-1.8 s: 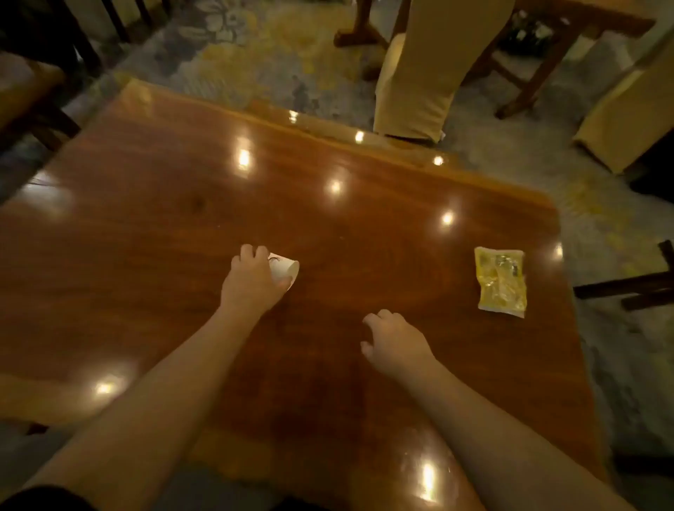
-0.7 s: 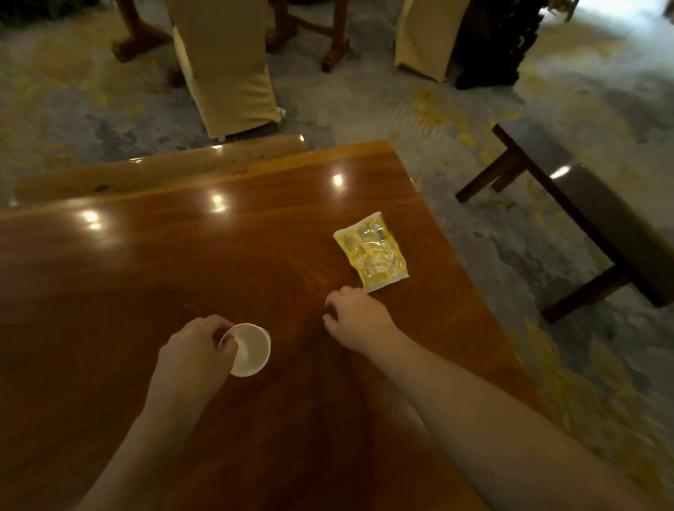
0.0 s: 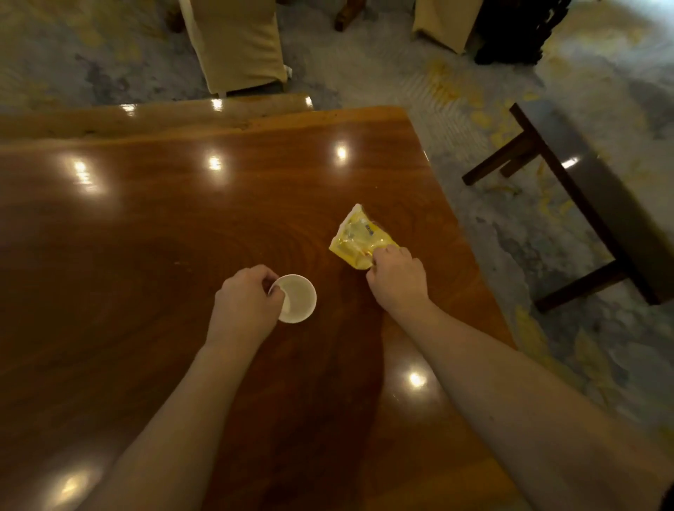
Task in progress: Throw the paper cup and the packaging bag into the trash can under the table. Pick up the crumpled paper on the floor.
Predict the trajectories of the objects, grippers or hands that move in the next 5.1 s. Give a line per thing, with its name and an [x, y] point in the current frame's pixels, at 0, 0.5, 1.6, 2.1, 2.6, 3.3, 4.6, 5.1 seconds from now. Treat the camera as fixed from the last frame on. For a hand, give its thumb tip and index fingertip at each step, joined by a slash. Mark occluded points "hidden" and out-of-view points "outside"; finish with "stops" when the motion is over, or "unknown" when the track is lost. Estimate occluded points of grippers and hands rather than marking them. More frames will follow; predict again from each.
white paper cup: [294, 298] [314, 408] outside outside [434, 479] [490, 478] hidden hidden
yellow packaging bag: [361, 240] [402, 351] outside outside [470, 467] [472, 479] hidden hidden
left hand: [279, 285]/[278, 278] [297, 395]/[295, 384] outside outside [428, 488]/[424, 489] [467, 493]/[464, 499] [525, 294]/[509, 294] [449, 298]/[430, 293]
right hand: [375, 264]/[378, 261] [435, 396]/[438, 392] outside outside [488, 472]/[485, 467] [508, 487]/[502, 476] [578, 287]/[573, 286] [470, 279]/[468, 277]

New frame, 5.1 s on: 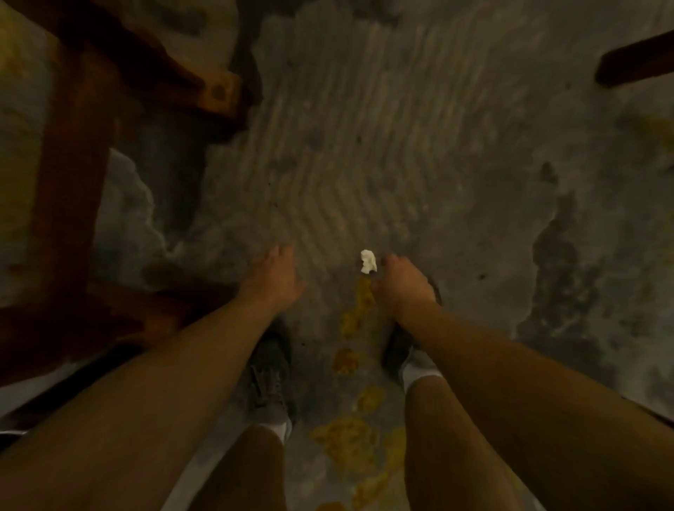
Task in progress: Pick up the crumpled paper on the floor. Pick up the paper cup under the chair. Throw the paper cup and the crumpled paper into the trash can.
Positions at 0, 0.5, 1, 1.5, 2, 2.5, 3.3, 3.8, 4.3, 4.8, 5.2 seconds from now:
crumpled white paper: [368, 261] [366, 261] [435, 190] hidden hidden hidden hidden outside outside hidden hidden
left hand: [307, 281]/[289, 245] [338, 269]/[319, 231] [352, 183]/[342, 181] unknown
right hand: [374, 275]/[384, 266] [368, 258]/[374, 257] [439, 188]/[447, 192] unknown

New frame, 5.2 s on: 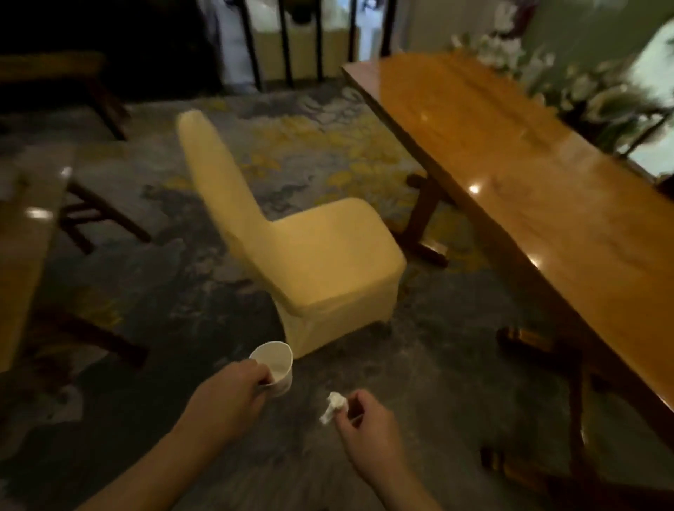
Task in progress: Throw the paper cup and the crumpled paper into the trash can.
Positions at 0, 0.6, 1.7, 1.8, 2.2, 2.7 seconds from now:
crumpled white paper: [334, 406] outside hidden hidden hidden hidden
white paper cup: [273, 367] outside hidden hidden hidden hidden
left hand: [269, 392]/[268, 389] outside unknown
right hand: [333, 410]/[344, 420] outside unknown

